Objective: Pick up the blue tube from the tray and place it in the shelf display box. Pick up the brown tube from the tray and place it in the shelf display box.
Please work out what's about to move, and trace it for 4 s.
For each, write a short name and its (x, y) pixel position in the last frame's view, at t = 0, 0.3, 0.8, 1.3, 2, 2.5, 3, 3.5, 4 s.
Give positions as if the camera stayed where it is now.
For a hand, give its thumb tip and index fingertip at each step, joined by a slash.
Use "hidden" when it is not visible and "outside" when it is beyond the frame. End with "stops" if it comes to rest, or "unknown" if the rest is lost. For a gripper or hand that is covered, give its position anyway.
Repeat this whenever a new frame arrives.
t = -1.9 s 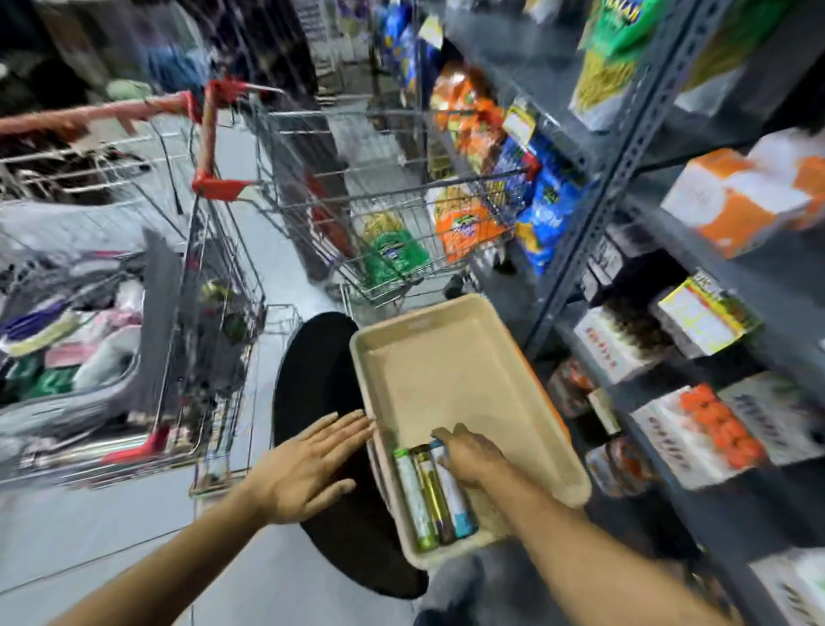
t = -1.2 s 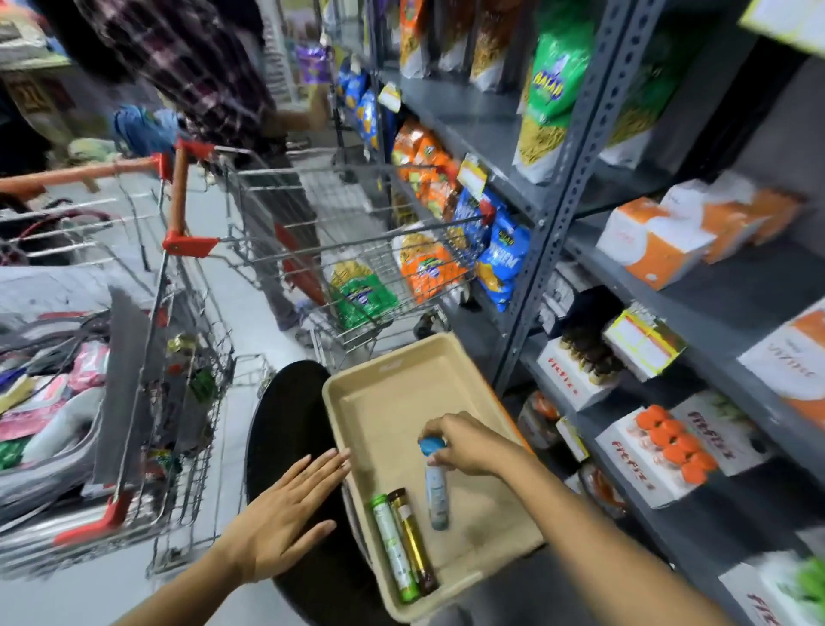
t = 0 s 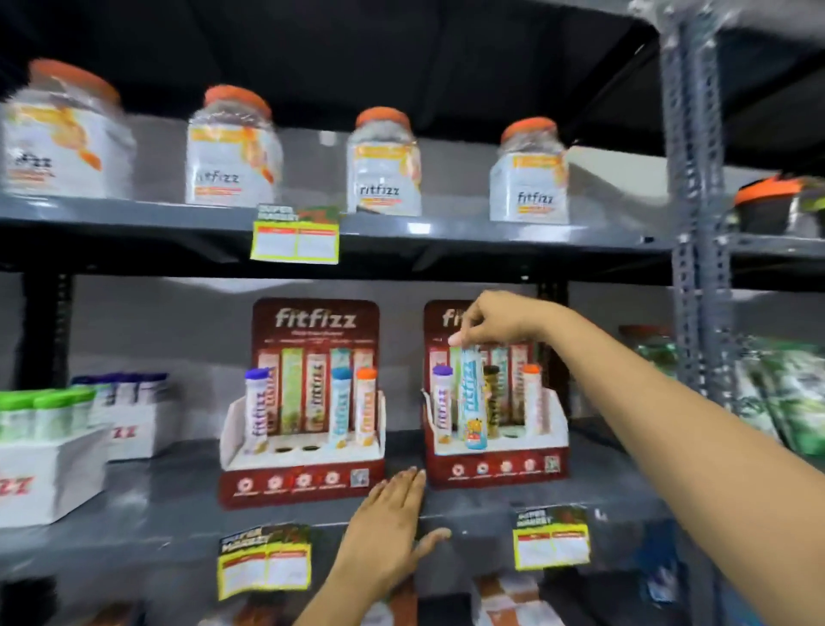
blue fitfizz tube: (472, 398) (497, 377) (511, 398) (512, 404) hidden hidden hidden hidden hidden
left hand: (445, 522)/(419, 462) (469, 511)/(420, 482) (447, 487)/(420, 476) (447, 487)/(421, 479) outside/(185, 604) unknown
right hand: (447, 343)/(469, 349) (482, 334)/(488, 337) (496, 356)/(502, 356) (498, 374)/(500, 375) (301, 382)/(314, 347) unknown

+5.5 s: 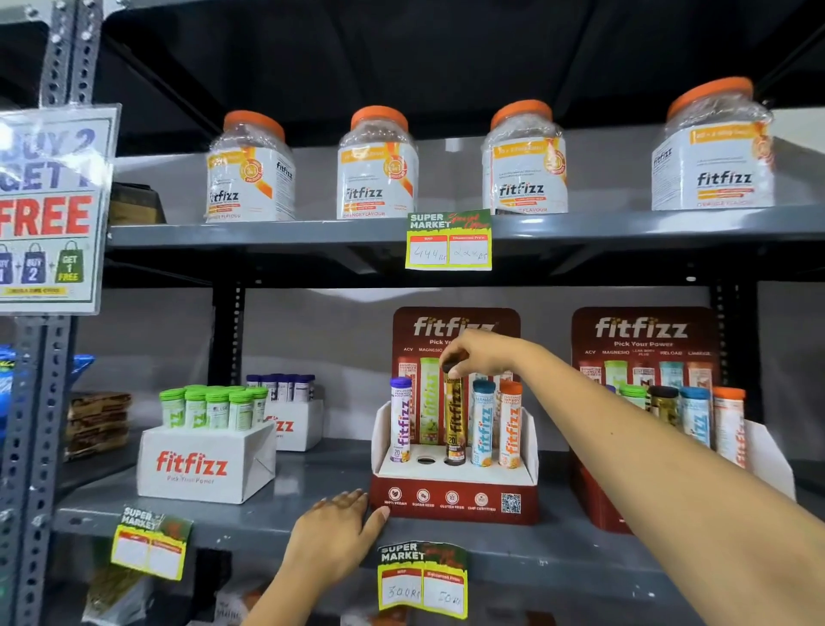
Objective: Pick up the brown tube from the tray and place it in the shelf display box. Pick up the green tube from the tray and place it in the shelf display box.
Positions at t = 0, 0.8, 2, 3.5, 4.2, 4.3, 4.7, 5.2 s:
green fitfizz tube: hidden hidden hidden (208, 538) (429, 401) (429, 409) (425, 421) (426, 421)
right hand: (449, 375)/(438, 366) (448, 393)/(437, 383) unknown

